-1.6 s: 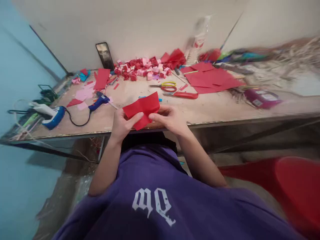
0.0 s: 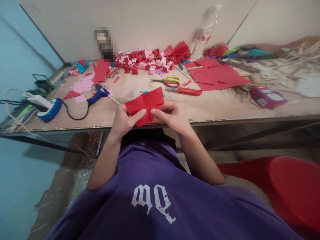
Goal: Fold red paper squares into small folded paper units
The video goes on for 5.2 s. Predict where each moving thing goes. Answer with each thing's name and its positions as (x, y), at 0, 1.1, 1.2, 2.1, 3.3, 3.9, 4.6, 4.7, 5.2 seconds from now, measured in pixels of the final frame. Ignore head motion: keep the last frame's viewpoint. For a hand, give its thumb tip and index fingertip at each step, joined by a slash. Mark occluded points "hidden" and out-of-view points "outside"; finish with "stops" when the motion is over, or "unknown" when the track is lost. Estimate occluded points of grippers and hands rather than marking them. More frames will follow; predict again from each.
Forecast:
red paper square: (145, 105) (144, 105) (144, 105) (142, 104) (140, 100) (143, 105) (146, 108) (146, 104) (150, 94)
left hand: (149, 109)/(143, 114) (147, 109)/(141, 110) (147, 109)/(141, 109) (147, 107)/(143, 105) (144, 104)/(140, 106) (147, 109)/(143, 107) (149, 111)/(144, 109) (147, 109)/(142, 110) (149, 104)/(141, 97)
right hand: (148, 113)/(149, 112) (150, 108)/(150, 113) (151, 107)/(151, 113) (147, 114)/(151, 120) (145, 117)/(147, 123) (147, 114)/(150, 120) (149, 109)/(152, 112) (148, 111)/(152, 113) (151, 104)/(153, 107)

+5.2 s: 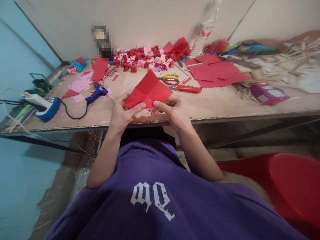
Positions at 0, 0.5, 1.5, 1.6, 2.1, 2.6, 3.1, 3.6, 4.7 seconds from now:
red paper square: (149, 91) (137, 92) (140, 95) (140, 95) (141, 96) (142, 96) (143, 98) stops
left hand: (148, 102)/(140, 95) (137, 101)/(132, 99) (137, 96)/(135, 99) (137, 96)/(134, 98) (137, 97)/(135, 94) (139, 97)/(136, 96) (149, 106)/(143, 100) (151, 107)/(145, 102) (149, 105)/(144, 102)
right hand: (150, 102)/(152, 105) (164, 94)/(155, 100) (151, 114)/(152, 113) (150, 114)/(152, 114) (150, 116)/(146, 115) (148, 115)/(146, 115) (151, 109)/(154, 89) (146, 108)/(148, 107) (146, 107)/(148, 109)

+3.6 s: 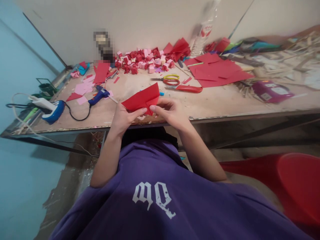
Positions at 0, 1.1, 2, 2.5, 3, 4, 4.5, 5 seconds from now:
left hand: (151, 108)/(146, 103) (149, 106)/(145, 103) (144, 102)/(137, 100) (149, 107)/(143, 102) (152, 108)/(144, 102) (142, 101)/(141, 102) stops
right hand: (146, 108)/(148, 108) (146, 108)/(148, 109) (145, 111)/(148, 115) (147, 110)/(150, 117) (150, 104)/(153, 112) (146, 114)/(152, 120) (164, 95)/(158, 111) (156, 105)/(148, 95)

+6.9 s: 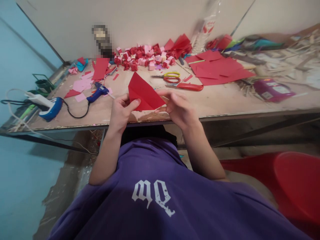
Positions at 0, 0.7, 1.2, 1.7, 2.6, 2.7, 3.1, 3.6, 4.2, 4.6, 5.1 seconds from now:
left hand: (141, 99)/(141, 98) (149, 103)/(145, 102) (153, 109)/(148, 108) (152, 106)/(144, 110) (151, 107)/(146, 108) (151, 106)/(145, 110) (146, 101)/(143, 105) (144, 101)/(139, 108) (145, 100)/(140, 107) (150, 104)/(145, 108) (150, 106)/(145, 110)
right hand: (168, 94)/(157, 95) (150, 108)/(148, 101) (147, 106)/(149, 107) (146, 109)/(148, 109) (148, 102)/(152, 106) (148, 101)/(152, 106) (149, 104)/(151, 108) (147, 109)/(150, 112) (146, 109)/(150, 112) (148, 107)/(152, 111) (148, 106)/(152, 110)

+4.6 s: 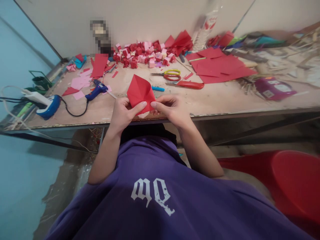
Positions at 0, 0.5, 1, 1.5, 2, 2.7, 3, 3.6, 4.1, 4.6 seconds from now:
red paper square: (141, 94) (140, 95) (140, 95) (143, 98) (145, 100) (147, 104) (146, 106) (146, 109) (144, 109) (143, 109)
left hand: (150, 102)/(145, 106) (150, 104)/(145, 108) (148, 102)/(144, 108) (151, 106)/(143, 111) (152, 108)/(145, 112) (146, 99)/(144, 100) (146, 99)/(144, 101) (139, 95)/(141, 97) (145, 100)/(144, 96) (144, 96)/(143, 101)
right hand: (148, 105)/(152, 109) (148, 104)/(152, 108) (146, 105)/(149, 110) (148, 101)/(152, 106) (152, 96)/(154, 102) (151, 98)/(153, 101) (150, 101)/(149, 99) (153, 101)/(149, 96) (149, 99)/(146, 101) (146, 106)/(145, 107)

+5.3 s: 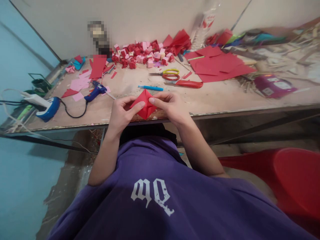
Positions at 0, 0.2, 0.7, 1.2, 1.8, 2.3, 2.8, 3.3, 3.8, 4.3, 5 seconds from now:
red paper square: (145, 105) (145, 103) (143, 100) (142, 103) (142, 103) (138, 98) (137, 97) (142, 104) (144, 106) (144, 107) (146, 100)
left hand: (148, 101)/(144, 103) (145, 98)/(142, 103) (153, 109)/(145, 100) (148, 105)/(145, 101) (148, 104)/(143, 107) (143, 100)/(139, 103) (141, 98)/(135, 105) (147, 104)/(143, 106) (149, 107)/(144, 107) (150, 109)/(146, 106) (147, 101)/(144, 100)
right hand: (147, 97)/(147, 102) (147, 98)/(147, 101) (146, 99)/(146, 103) (145, 103)/(147, 105) (145, 103)/(146, 105) (145, 101)/(146, 106) (145, 102)/(149, 108) (145, 101)/(151, 108) (149, 97)/(151, 102) (152, 93)/(152, 100) (149, 101)/(149, 100)

